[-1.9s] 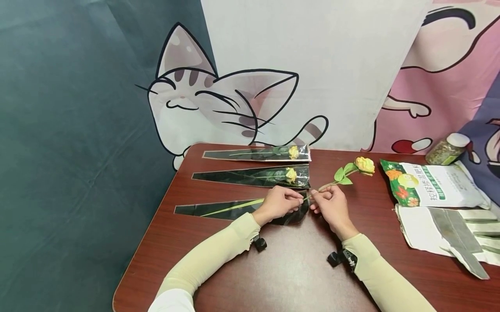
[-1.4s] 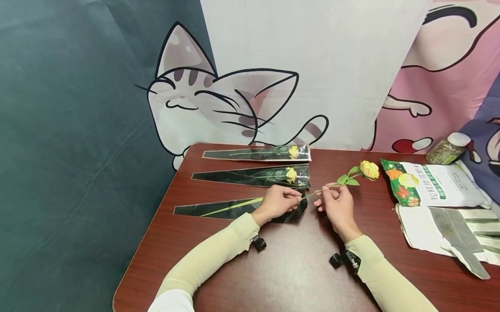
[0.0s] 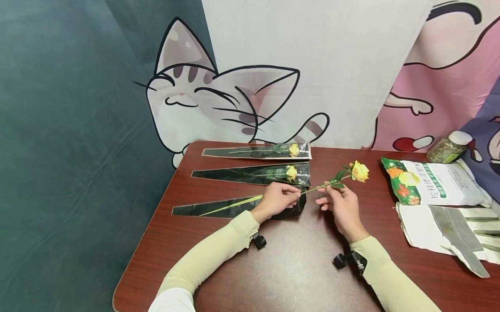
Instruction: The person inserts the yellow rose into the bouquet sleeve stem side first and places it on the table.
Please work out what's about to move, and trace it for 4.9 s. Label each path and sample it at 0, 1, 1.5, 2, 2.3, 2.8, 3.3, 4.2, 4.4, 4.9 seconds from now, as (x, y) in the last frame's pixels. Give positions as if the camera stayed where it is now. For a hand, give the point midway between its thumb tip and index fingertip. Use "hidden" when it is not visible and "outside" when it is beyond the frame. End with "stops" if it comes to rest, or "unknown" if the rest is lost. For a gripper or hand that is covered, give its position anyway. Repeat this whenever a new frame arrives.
yellow rose with long green stem: (359, 172) (357, 179) (354, 185) (347, 184) (343, 188) (340, 184) (340, 183) (336, 187) stops
black and clear tapered bouquet sleeve: (241, 206) (241, 205) (242, 203) (243, 202) (245, 201) (246, 200) stops
right hand: (327, 185) (331, 188) (327, 192) (320, 191) (313, 192) (316, 189) (324, 187) (321, 192) stops

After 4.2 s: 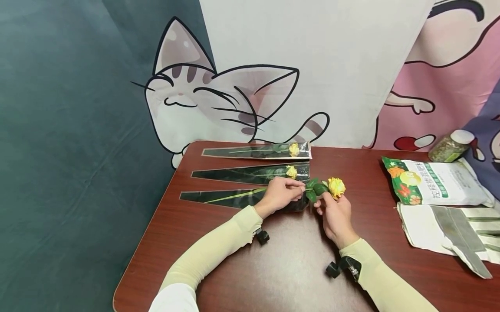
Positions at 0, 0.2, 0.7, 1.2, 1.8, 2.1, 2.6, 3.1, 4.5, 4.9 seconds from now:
yellow rose with long green stem: (336, 187) (334, 187) (333, 187) (327, 188) (325, 186) (324, 187) (320, 189) (317, 191) (307, 196) (305, 199)
right hand: (321, 193) (321, 193) (321, 194) (314, 195) (319, 189) (325, 189) (321, 192) (316, 194) (303, 197) (309, 194)

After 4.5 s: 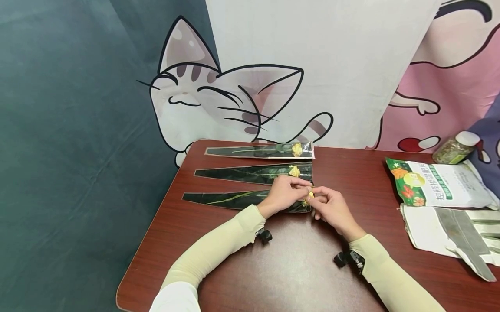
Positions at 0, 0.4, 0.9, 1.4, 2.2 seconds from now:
yellow rose with long green stem: (310, 196) (308, 198) (307, 202) (303, 204) (301, 206)

